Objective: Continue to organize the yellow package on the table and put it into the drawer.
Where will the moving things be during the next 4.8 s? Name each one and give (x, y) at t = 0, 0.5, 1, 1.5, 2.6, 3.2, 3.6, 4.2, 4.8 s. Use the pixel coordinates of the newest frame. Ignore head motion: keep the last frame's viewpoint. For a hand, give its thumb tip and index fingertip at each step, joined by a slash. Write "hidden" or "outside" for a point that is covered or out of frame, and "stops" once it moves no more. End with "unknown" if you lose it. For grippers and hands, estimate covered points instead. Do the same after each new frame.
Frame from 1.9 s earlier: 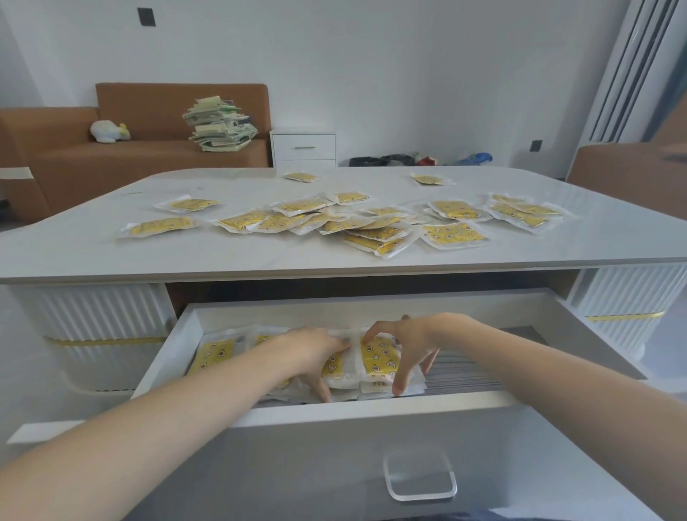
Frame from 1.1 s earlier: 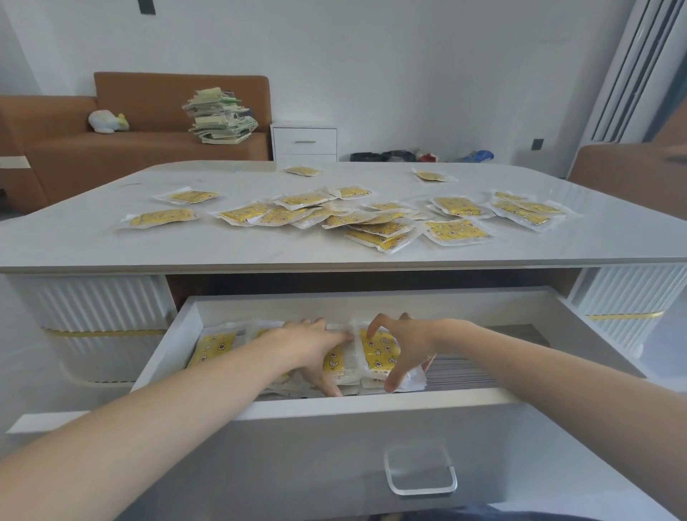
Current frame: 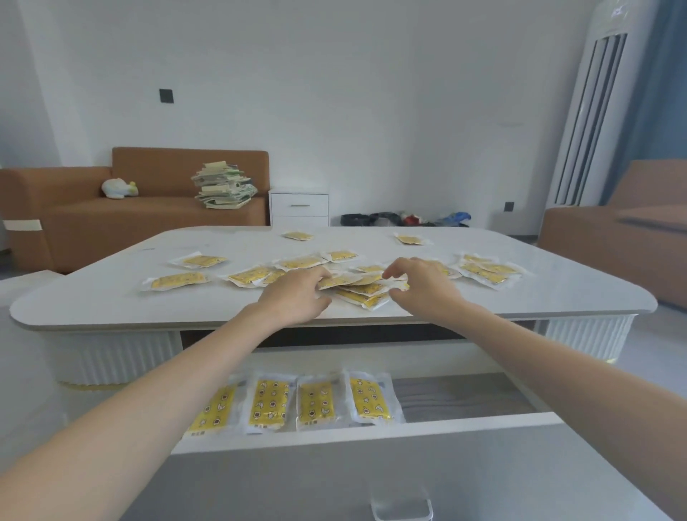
bunch of yellow packets: (270, 277) (270, 277) (272, 273) (258, 289) (261, 280) (261, 276) (231, 276) (189, 287) (186, 286)
bunch of yellow packets: (310, 278) (310, 278) (313, 276) (287, 289) (299, 292) (308, 287) (299, 289) (271, 254) (243, 276)
left hand: (330, 295)/(331, 274) (301, 284)/(291, 263) (288, 274)/(297, 278) (261, 310)/(263, 287) (276, 294)/(253, 278) (271, 285)/(267, 272) (247, 277)/(234, 270) (199, 281)/(189, 276) (194, 282)/(180, 273)
right hand: (392, 285)/(383, 272) (342, 287)/(335, 275) (338, 277)/(328, 274) (304, 292)/(299, 297) (287, 276)/(301, 265) (289, 253)/(296, 262) (297, 281)/(306, 276) (274, 255)/(279, 252) (234, 285)/(236, 273)

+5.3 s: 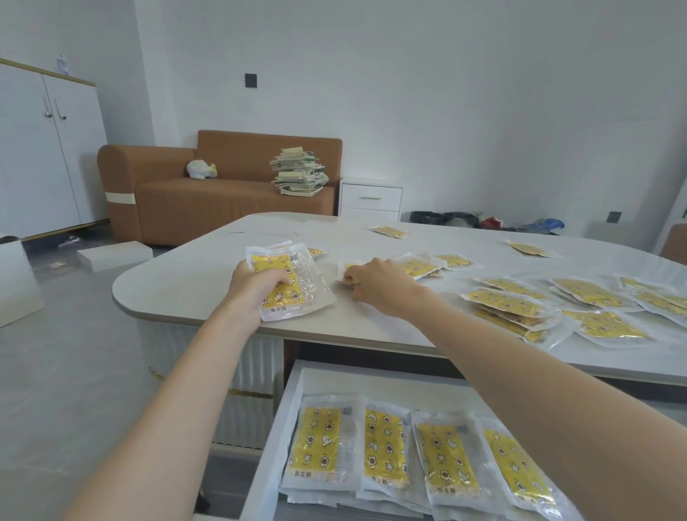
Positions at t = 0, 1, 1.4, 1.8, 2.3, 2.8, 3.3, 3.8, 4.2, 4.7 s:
bunch of yellow packets: (282, 281) (316, 277) (322, 251) (344, 269) (337, 269) (340, 272) (361, 264) (413, 408) (444, 456) (516, 451)
bunch of yellow packets: (350, 277) (391, 295) (425, 244) (430, 282) (425, 284) (429, 278) (474, 268) (627, 470) (635, 516) (655, 489)
left hand: (287, 282)/(283, 269) (322, 276)/(312, 257) (333, 255)/(316, 224) (353, 259)/(320, 230) (350, 253)/(329, 242) (345, 251)/(327, 244) (367, 239)/(355, 240) (434, 376)/(432, 393) (458, 436)/(450, 454) (508, 427)/(510, 447)
right hand: (360, 285)/(354, 278) (369, 302)/(400, 291) (395, 248)/(412, 235) (397, 282)/(405, 268) (393, 277)/(402, 270) (403, 252)/(418, 241) (428, 238)/(442, 236) (496, 375)/(518, 390) (549, 450)/(564, 467) (594, 451)/(593, 450)

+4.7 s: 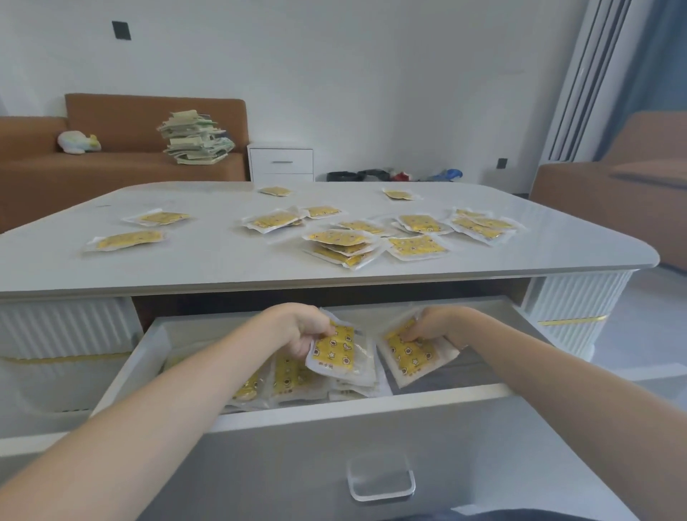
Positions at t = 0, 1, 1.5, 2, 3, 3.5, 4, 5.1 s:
bunch of yellow packets: (340, 350) (352, 347) (365, 346) (400, 360) (389, 365) (385, 363) (386, 363) (391, 365)
bunch of yellow packets: (413, 350) (407, 364) (418, 379) (418, 379) hidden hidden hidden hidden
left hand: (335, 334)/(336, 348) (345, 334)/(350, 339) (361, 336)/(361, 340) (369, 352)/(370, 323) (388, 384)/(390, 338) (344, 401)/(359, 342) (352, 404)/(365, 346) (292, 290)/(293, 287)
right hand: (400, 340)/(405, 340) (393, 332)/(408, 338) (380, 332)/(376, 336) (415, 352)/(419, 345) (415, 355)/(418, 353) (420, 354)/(419, 358) (400, 358)/(411, 353) (378, 260)/(364, 259)

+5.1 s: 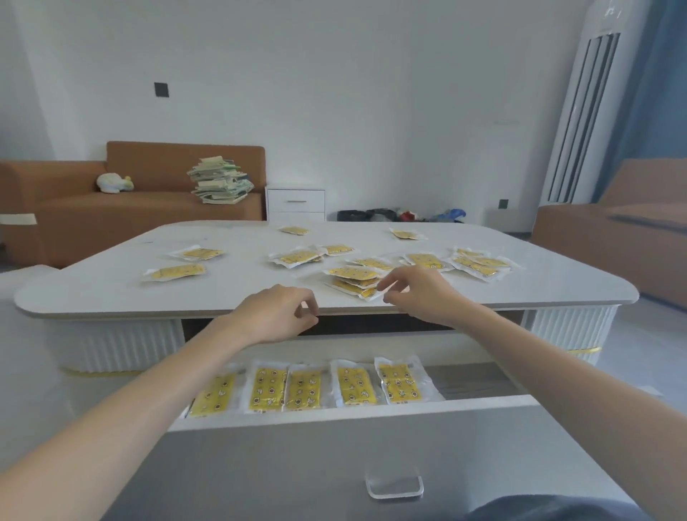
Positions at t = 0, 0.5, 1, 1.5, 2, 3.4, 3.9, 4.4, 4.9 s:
bunch of yellow packets: (177, 273) (177, 273) (177, 273) (194, 281) (196, 281) (237, 262) (241, 264) (233, 264) (203, 269)
bunch of yellow packets: (353, 274) (353, 274) (353, 274) (353, 274) (353, 274) (353, 274) (348, 267) (296, 255) (264, 286)
left hand: (318, 314)/(318, 312) (215, 277)/(213, 258) (207, 274)/(196, 263) (188, 268)/(193, 288) (177, 278)/(182, 266) (221, 261)/(223, 261) (222, 258)/(218, 256) (210, 258)/(207, 257) (177, 266)/(175, 267)
right hand: (387, 291)/(376, 290) (288, 266)/(287, 253) (277, 266)/(285, 265) (272, 276)/(265, 284) (254, 279)/(274, 257) (264, 256)/(259, 266) (339, 273)/(350, 276) (316, 259)/(289, 244) (260, 293)/(253, 280)

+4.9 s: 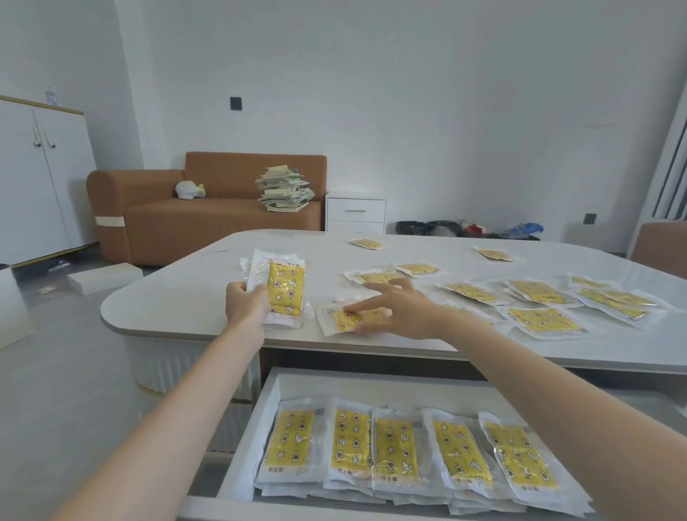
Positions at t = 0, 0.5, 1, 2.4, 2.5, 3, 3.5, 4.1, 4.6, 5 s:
bunch of yellow packets: (282, 288) (290, 289) (306, 280) (316, 270) (314, 264) (319, 278) (301, 272) (315, 273) (352, 288) (366, 294)
bunch of yellow packets: (357, 317) (357, 306) (369, 295) (361, 279) (361, 270) (357, 272) (356, 283) (375, 278) (415, 291) (427, 316)
left hand: (260, 285)/(256, 285) (268, 283)/(264, 282) (279, 267)/(275, 260) (314, 266)/(288, 253) (310, 262)/(295, 258) (328, 284)/(295, 259) (310, 275)/(289, 258) (325, 274)/(310, 259) (363, 287)/(350, 270) (384, 290)/(370, 276)
right hand: (352, 325)/(342, 307) (347, 301)/(364, 281) (347, 286)/(379, 279) (358, 286)/(360, 271) (359, 282)/(360, 264) (350, 268)/(360, 267) (356, 276)/(366, 271) (374, 264)/(385, 256) (403, 268)/(420, 241) (411, 275)/(424, 259)

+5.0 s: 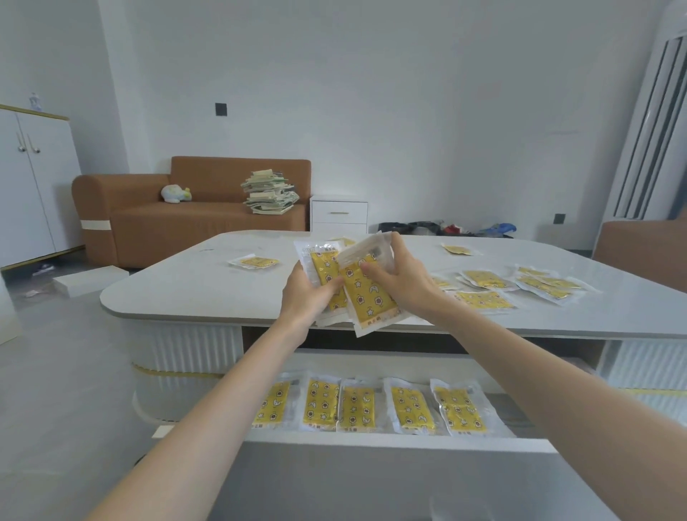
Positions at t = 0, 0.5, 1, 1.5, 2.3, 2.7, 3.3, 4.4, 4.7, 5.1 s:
bunch of yellow packets: (328, 277) (345, 287) (391, 357) (417, 397) (469, 394) (464, 400) (482, 390) (524, 412) stops
bunch of yellow packets: (369, 289) (402, 300) (490, 379) (516, 398) (539, 410) (536, 412) (569, 427) stops
left hand: (343, 273)/(332, 263) (358, 281)/(349, 269) (398, 346)/(390, 353) (425, 387)/(417, 394) (468, 387)/(468, 393) (464, 393)/(463, 398) (474, 383)/(478, 393) (510, 434)/(508, 385) (511, 440)/(511, 400) (513, 440)/(513, 398)
right hand: (361, 259)/(372, 247) (390, 264)/(403, 277) (454, 339)/(472, 358) (485, 369)/(502, 375) (510, 403)/(529, 400) (519, 427)/(532, 410) (491, 376)/(494, 393) (539, 414)/(537, 406) (546, 417)/(542, 417) (537, 413)/(538, 419)

